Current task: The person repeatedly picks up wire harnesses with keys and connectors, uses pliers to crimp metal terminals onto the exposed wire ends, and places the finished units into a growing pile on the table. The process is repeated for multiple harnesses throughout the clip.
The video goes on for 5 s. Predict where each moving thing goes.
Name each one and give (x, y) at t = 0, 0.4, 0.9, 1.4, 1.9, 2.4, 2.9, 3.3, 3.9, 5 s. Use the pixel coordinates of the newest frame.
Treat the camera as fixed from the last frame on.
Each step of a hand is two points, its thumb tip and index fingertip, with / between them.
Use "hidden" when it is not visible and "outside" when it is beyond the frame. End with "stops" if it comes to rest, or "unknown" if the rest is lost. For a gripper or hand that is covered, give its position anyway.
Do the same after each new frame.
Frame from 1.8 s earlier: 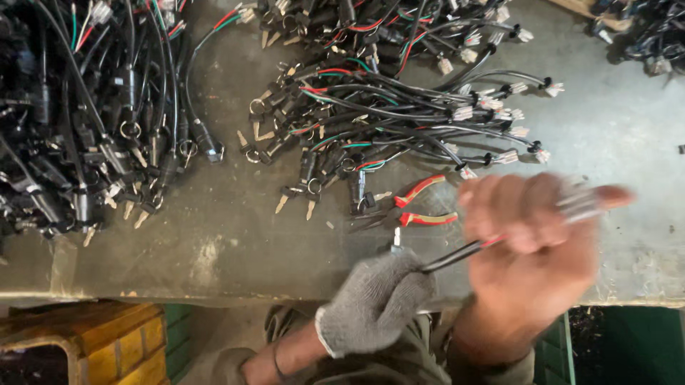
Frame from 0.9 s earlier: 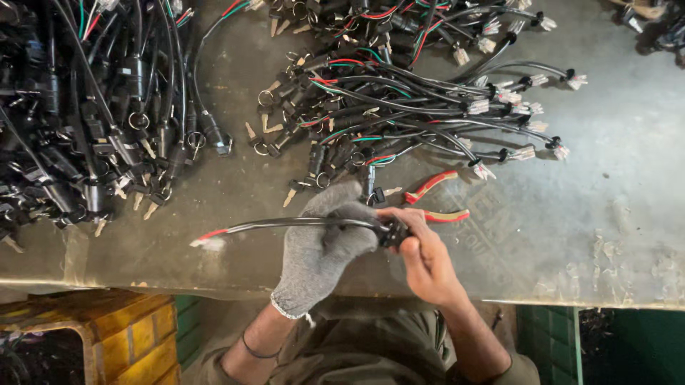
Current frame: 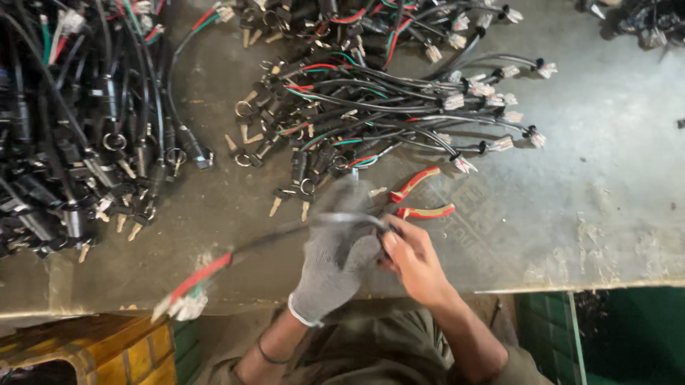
red and yellow handled pliers: (407, 203) (407, 203) (407, 203) (412, 205) (395, 229) (403, 240) (395, 247) (397, 250) (397, 248) (407, 206)
black key switch wire harness: (310, 222) (308, 254) (343, 154) (350, 147) (411, 160) (436, 175) (417, 190) (431, 169) (430, 190) hidden
left hand: (369, 247)/(366, 217) (365, 274)/(378, 251) (372, 228)/(381, 205) (353, 231)/(364, 211) (390, 271)/(365, 207) (389, 279)/(370, 209) (377, 262)/(355, 216) (356, 250)/(355, 219) (377, 283)/(374, 226) (366, 208)/(356, 163)
right hand: (386, 238)/(375, 237) (371, 263)/(364, 264) (390, 225)/(386, 220) (411, 221)/(419, 191) (397, 234)/(384, 205) (379, 238)/(400, 227) (391, 253)/(392, 229) (387, 256)/(401, 245) (380, 250)/(381, 229) (429, 169)/(422, 161)

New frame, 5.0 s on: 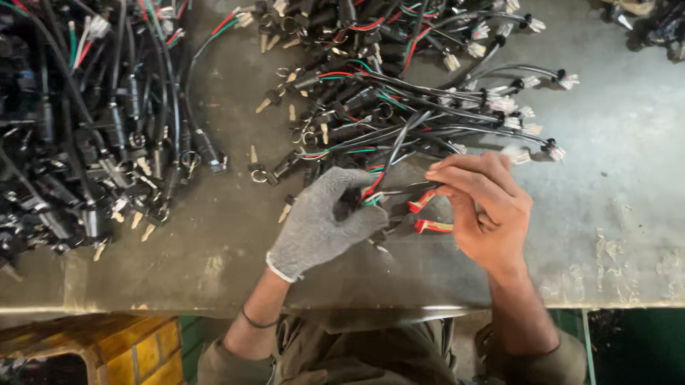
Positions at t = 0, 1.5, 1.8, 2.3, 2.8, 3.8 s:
black key switch wire harness: (407, 189) (413, 198) (353, 230) (324, 233) (477, 297) (292, 245)
left hand: (377, 217)/(368, 171) (383, 269)/(391, 262) (372, 246)/(388, 231) (339, 261)/(350, 248) (426, 328)/(431, 314) (377, 255)/(364, 227)
right hand: (442, 180)/(435, 172) (433, 204)/(426, 186) (358, 267)/(350, 258) (357, 269)/(373, 254) (623, 237)/(562, 281) (391, 247)/(384, 221)

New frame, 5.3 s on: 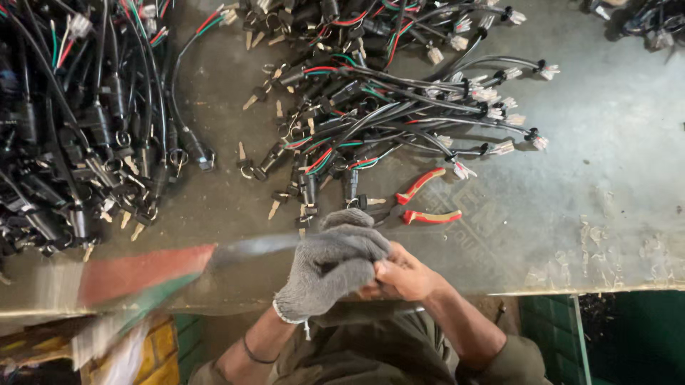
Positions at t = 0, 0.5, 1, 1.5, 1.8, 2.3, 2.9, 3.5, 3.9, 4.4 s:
red and yellow handled pliers: (409, 207) (409, 207) (422, 231) (397, 231) (388, 230) (389, 237) (397, 241) (373, 244) (364, 241) (404, 239)
black key switch wire harness: (273, 244) (317, 140) (428, 149) (417, 168) (429, 175) (391, 156) (424, 156) (400, 186) (371, 159) (441, 194)
left hand: (370, 273)/(376, 257) (342, 223)/(351, 198) (360, 244)/(376, 223) (349, 247)/(357, 225) (353, 246)/(363, 215) (371, 266)/(351, 202) (361, 255)/(359, 208) (354, 271)/(350, 217) (341, 252)/(328, 203) (378, 273)/(387, 219)
right hand: (378, 267)/(357, 260) (369, 264)/(385, 199) (399, 229)/(396, 212) (395, 235)/(384, 210) (386, 232)/(380, 211) (383, 248)/(381, 221) (391, 248)/(401, 232) (364, 243)/(359, 221) (355, 245)/(364, 229) (361, 231)/(384, 221)

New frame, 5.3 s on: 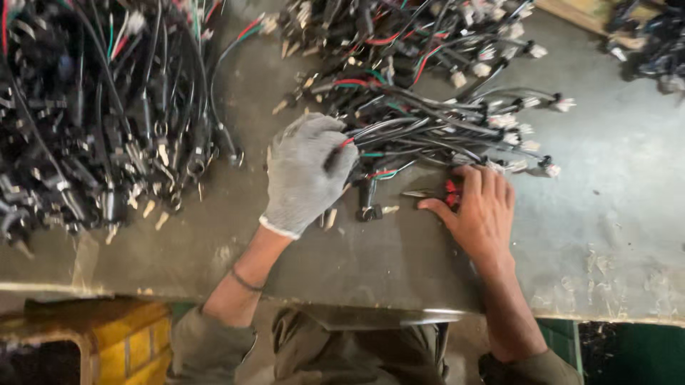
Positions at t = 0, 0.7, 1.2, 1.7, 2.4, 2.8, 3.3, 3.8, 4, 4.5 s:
red and yellow handled pliers: (451, 195) (465, 192) stops
black key switch wire harness: (391, 126) (427, 149) (364, 205) (474, 267) (323, 200) (297, 239) (303, 200) (324, 176) (323, 193) (352, 186)
left hand: (353, 152)/(345, 145) (372, 208)/(382, 204) (343, 220)/(351, 207) (445, 303)/(429, 264) (374, 230)/(370, 215) (378, 244)/(365, 226) (384, 241)/(374, 218) (372, 249)/(370, 217) (381, 262)/(393, 228) (378, 251)/(385, 246)
right hand: (418, 200)/(453, 173) (426, 177)/(400, 178) (371, 246)/(375, 246) (642, 284)/(584, 252) (385, 244)/(389, 227) (402, 233)/(393, 207) (392, 236)/(391, 211) (393, 240)/(383, 237) (390, 246)/(386, 239) (383, 253)/(366, 239)

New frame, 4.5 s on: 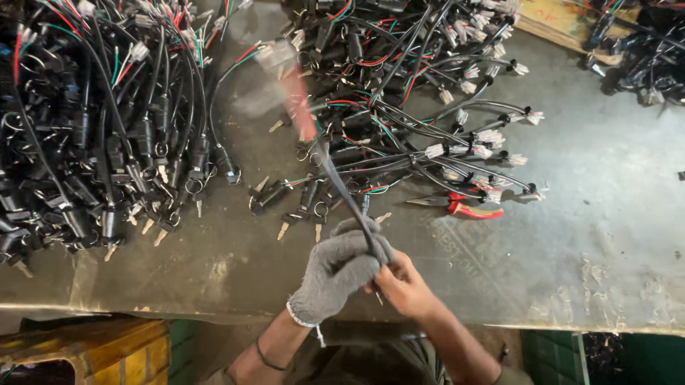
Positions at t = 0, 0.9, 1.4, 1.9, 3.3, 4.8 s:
red and yellow handled pliers: (456, 204) (470, 230) (402, 254) (389, 251) (416, 222) (441, 210)
black key switch wire harness: (348, 201) (394, 182) (422, 210) (387, 171) hidden hidden
left hand: (374, 264)/(381, 259) (354, 248)/(379, 237) (362, 255)/(377, 233) (372, 273)/(350, 223) (287, 205)/(259, 180) (331, 254)/(351, 235)
right hand: (380, 266)/(363, 253) (468, 226)/(445, 217) (390, 257)/(400, 241) (380, 263)/(385, 239) (397, 232)/(416, 213) (362, 286)/(364, 280)

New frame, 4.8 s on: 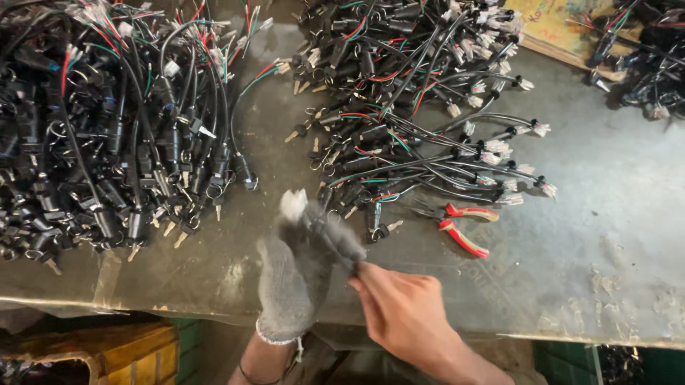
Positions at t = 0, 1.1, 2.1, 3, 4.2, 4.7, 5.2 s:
red and yellow handled pliers: (449, 218) (449, 218) (449, 218) (449, 218) (464, 232) (415, 251) (408, 258)
black key switch wire harness: (337, 244) (354, 196) (304, 246) (319, 256) (384, 182) (396, 186) (394, 187)
left hand: (342, 258)/(361, 241) (342, 244)/(355, 230) (378, 273)/(368, 243) (375, 298)/(388, 265) (362, 249)/(373, 233) (370, 246)/(382, 232) (372, 249)/(384, 234)
right hand: (371, 292)/(374, 286) (389, 231)/(381, 203) (390, 271)/(384, 243) (382, 286)/(358, 271) (470, 238)/(443, 232) (398, 256)/(401, 248) (394, 262)/(398, 245)

